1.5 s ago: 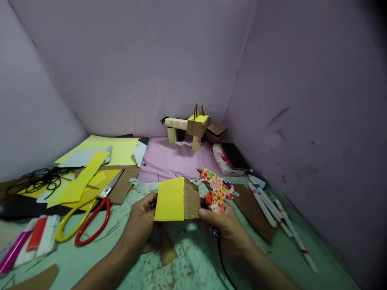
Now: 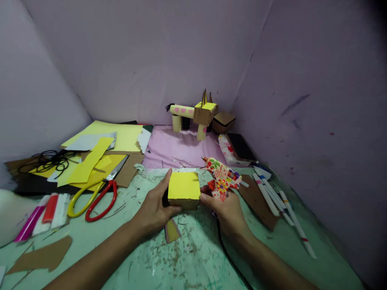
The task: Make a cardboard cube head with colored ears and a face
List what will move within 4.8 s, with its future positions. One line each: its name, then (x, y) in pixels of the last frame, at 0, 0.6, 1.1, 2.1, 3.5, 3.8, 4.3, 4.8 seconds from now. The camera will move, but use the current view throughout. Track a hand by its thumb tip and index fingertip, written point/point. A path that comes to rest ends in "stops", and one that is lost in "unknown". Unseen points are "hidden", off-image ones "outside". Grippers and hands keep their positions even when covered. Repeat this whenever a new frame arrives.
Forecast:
floral hot glue gun: (223, 177) (221, 177) (222, 184) (209, 200) (210, 203) (212, 202) (229, 179) (230, 172)
left hand: (180, 204)/(172, 168) (181, 205)/(171, 169) (168, 201)/(166, 169) (169, 200)/(165, 171) (170, 200)/(166, 172) (171, 203)/(165, 173) (181, 209)/(173, 175) (173, 223)/(163, 225)
right hand: (200, 194)/(203, 190) (201, 191)/(205, 192) (212, 202)/(212, 199) (208, 219)/(203, 205) (210, 216)/(202, 188) (211, 215)/(201, 190) (224, 194)/(212, 189) (219, 187)/(213, 180)

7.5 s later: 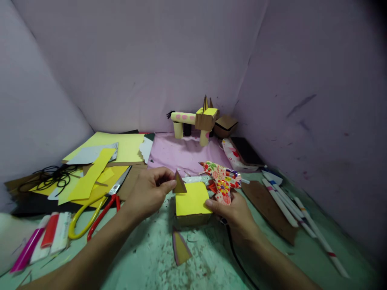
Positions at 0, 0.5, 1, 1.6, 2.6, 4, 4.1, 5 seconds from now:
left hand: (175, 182)/(175, 185) (176, 182)/(175, 186) (176, 183)/(176, 187) (171, 184)/(169, 190) (178, 184)/(176, 187) (178, 186)/(178, 186) (173, 182)/(172, 177) (169, 192)/(168, 192)

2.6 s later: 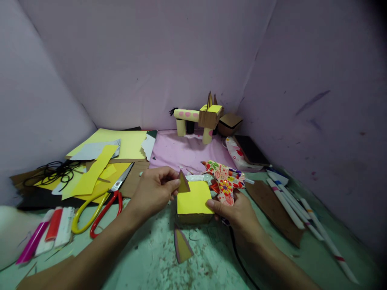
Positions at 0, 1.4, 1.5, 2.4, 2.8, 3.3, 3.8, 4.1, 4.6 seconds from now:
left hand: (181, 182)/(179, 185) (181, 184)/(181, 184) (176, 179)/(175, 174) (172, 190)/(171, 190) (178, 188)/(180, 184) (179, 187)/(181, 189) (177, 187)/(176, 198) (176, 188)/(175, 200) (173, 189)/(175, 199)

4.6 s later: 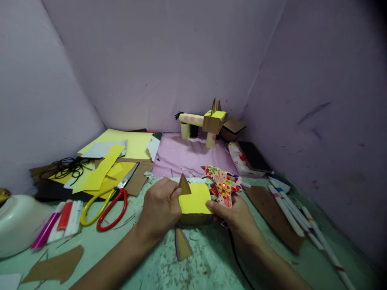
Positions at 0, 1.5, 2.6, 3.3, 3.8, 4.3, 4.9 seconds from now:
floral hot glue gun: (224, 183) (224, 184) (223, 183) (223, 184) (233, 179) (236, 179) (239, 195)
left hand: (176, 188)/(178, 199) (175, 187)/(174, 197) (179, 188)/(180, 197) (181, 189)/(182, 195) (168, 203)/(163, 213) (180, 234)/(172, 235) (184, 219)/(176, 178)
right hand: (207, 201)/(211, 196) (207, 200)/(211, 196) (207, 200)/(211, 194) (207, 200)/(212, 196) (218, 190)/(225, 200) (220, 190)/(223, 193) (239, 212)/(226, 201)

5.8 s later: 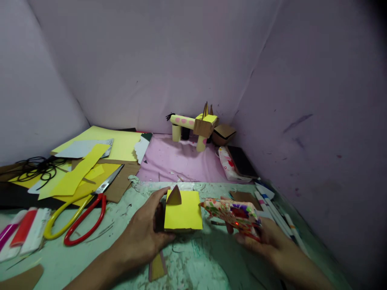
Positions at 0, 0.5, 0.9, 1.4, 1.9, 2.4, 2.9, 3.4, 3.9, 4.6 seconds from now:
floral hot glue gun: (232, 215) (231, 216) (230, 218) (233, 220) (236, 218) (227, 218) (240, 218) (224, 218) (231, 177) (207, 181)
triangular cardboard ear: (174, 197) (174, 197) (175, 198) (177, 201) (178, 203) (179, 204) (179, 203) (179, 204) (172, 190) (173, 193)
left hand: (173, 233)/(173, 190) (176, 232)/(174, 191) (178, 231)/(174, 191) (179, 233)/(175, 193) (176, 232)/(175, 192) (172, 232)/(176, 192) (174, 232)/(176, 192) (172, 234)/(176, 192) (163, 227)/(159, 183) (175, 233)/(173, 188)
right hand: (233, 233)/(225, 217) (233, 232)/(226, 217) (233, 235)/(223, 218) (233, 242)/(216, 217) (236, 237)/(216, 213) (234, 241)/(220, 235) (242, 234)/(226, 221) (231, 242)/(220, 238) (218, 195)/(215, 187) (198, 189)/(203, 194)

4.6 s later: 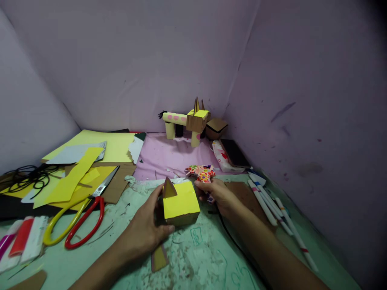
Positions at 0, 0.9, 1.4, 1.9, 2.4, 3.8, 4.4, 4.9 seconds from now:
triangular cardboard ear: (159, 259) (155, 261) (178, 217) (200, 174) (196, 180) (190, 185) stops
right hand: (194, 183)/(199, 187) (167, 256)/(170, 251) (175, 281)/(167, 285) (202, 177)/(202, 184) (200, 184)/(200, 182) (199, 187)/(196, 183) (198, 187)/(195, 184) (196, 187)/(193, 187)

